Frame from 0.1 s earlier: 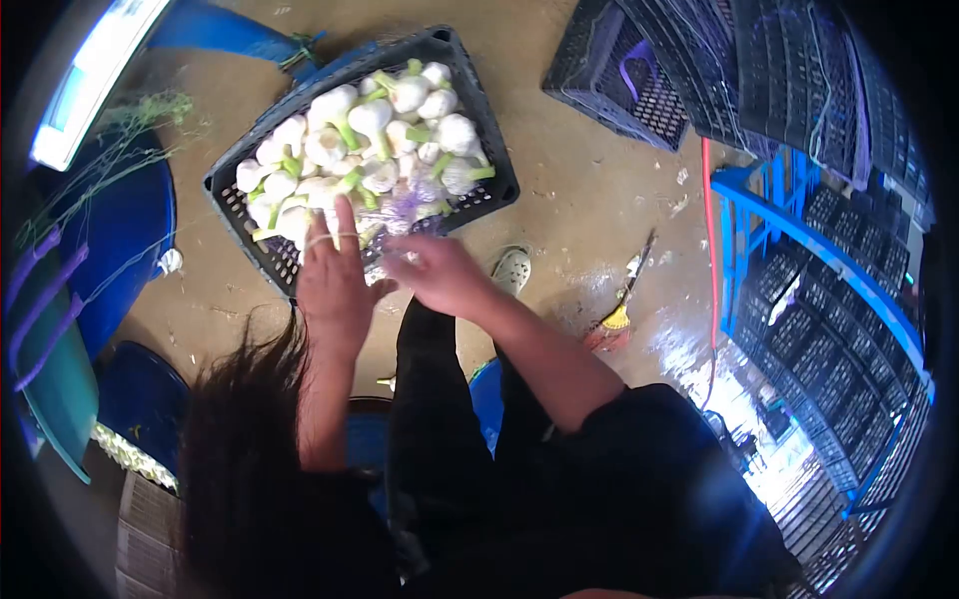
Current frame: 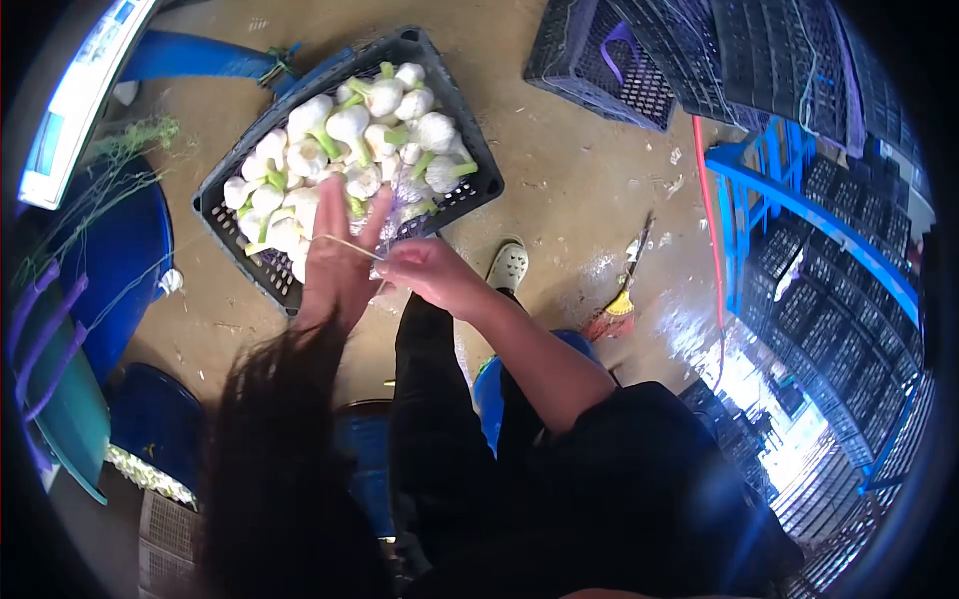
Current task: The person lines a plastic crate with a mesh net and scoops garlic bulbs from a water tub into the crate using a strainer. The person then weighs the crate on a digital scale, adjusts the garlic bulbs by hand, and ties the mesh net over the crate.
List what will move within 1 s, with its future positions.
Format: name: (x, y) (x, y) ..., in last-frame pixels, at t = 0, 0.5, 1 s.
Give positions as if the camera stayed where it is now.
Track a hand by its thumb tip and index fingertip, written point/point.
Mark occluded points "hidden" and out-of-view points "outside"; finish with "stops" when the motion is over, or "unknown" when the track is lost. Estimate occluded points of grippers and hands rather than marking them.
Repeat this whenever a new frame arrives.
purple mesh net: (402, 216) (404, 167) hidden
left hand: (380, 260)/(385, 183) (386, 172)/(387, 159) (358, 169)/(356, 162)
right hand: (376, 267)/(373, 271) (420, 145)/(421, 158) (598, 217)/(589, 215)

